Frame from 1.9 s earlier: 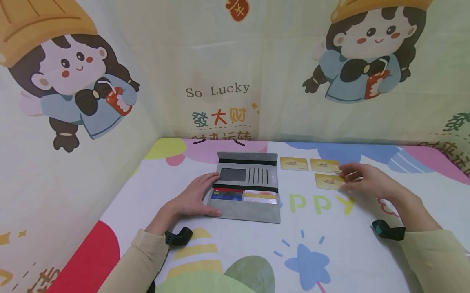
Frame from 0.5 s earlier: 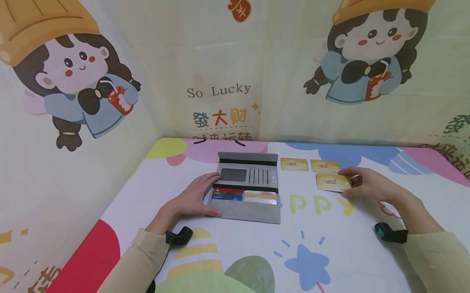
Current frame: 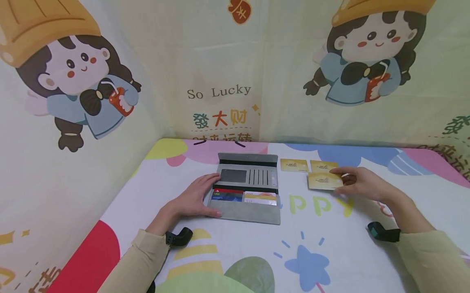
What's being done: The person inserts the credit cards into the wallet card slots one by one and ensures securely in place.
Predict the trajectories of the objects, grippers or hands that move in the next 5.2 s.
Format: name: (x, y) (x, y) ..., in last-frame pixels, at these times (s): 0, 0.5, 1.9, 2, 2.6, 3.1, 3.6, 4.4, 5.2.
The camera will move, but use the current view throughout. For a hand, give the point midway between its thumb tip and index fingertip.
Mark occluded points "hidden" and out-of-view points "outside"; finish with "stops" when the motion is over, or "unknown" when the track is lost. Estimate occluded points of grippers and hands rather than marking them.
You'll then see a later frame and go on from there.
gold credit card: (325, 181) (308, 178) (282, 175) (282, 175) (282, 177) (281, 176) (280, 177) (277, 177) (271, 177)
right hand: (334, 184) (316, 179) (289, 175) (289, 176) (287, 177) (287, 178) (284, 178) (288, 178) (276, 179)

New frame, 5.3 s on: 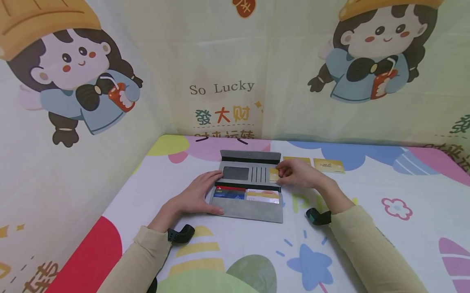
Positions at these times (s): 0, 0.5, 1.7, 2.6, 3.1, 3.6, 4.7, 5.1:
gold credit card: (297, 160) (297, 160) (297, 160) (297, 160) (298, 162) (297, 163) (298, 157) (288, 170)
right hand: (278, 178) (275, 177) (291, 170) (306, 161) (305, 164) (304, 164) (304, 158) (293, 169)

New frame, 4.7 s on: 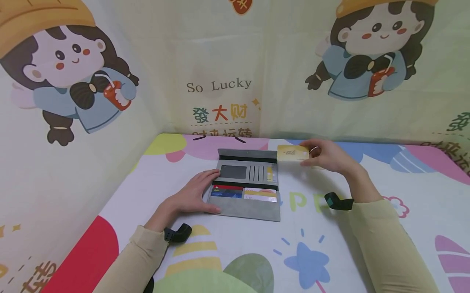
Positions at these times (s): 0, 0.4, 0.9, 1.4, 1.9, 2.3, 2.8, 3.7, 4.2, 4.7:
gold credit card: (293, 153) (283, 166) (279, 170) (277, 170) (276, 171) (274, 171) (272, 172) (267, 171) stops
right hand: (301, 156) (290, 167) (286, 171) (284, 171) (281, 172) (283, 173) (283, 173) (269, 173) (265, 174) (265, 173)

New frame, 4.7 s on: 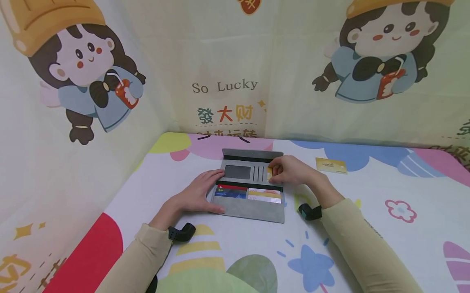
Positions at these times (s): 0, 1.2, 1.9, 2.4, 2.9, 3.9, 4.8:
right hand: (270, 175) (289, 170) (324, 165) (345, 164) (343, 168) stops

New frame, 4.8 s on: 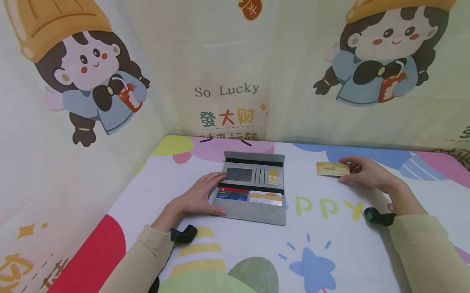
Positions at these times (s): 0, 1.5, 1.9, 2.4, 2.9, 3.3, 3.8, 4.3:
gold credit card: (333, 169) (319, 160) (303, 159) (286, 165) (279, 172) stops
right hand: (341, 171) (328, 162) (312, 160) (294, 166) (286, 172) (285, 173) (284, 175) (289, 176)

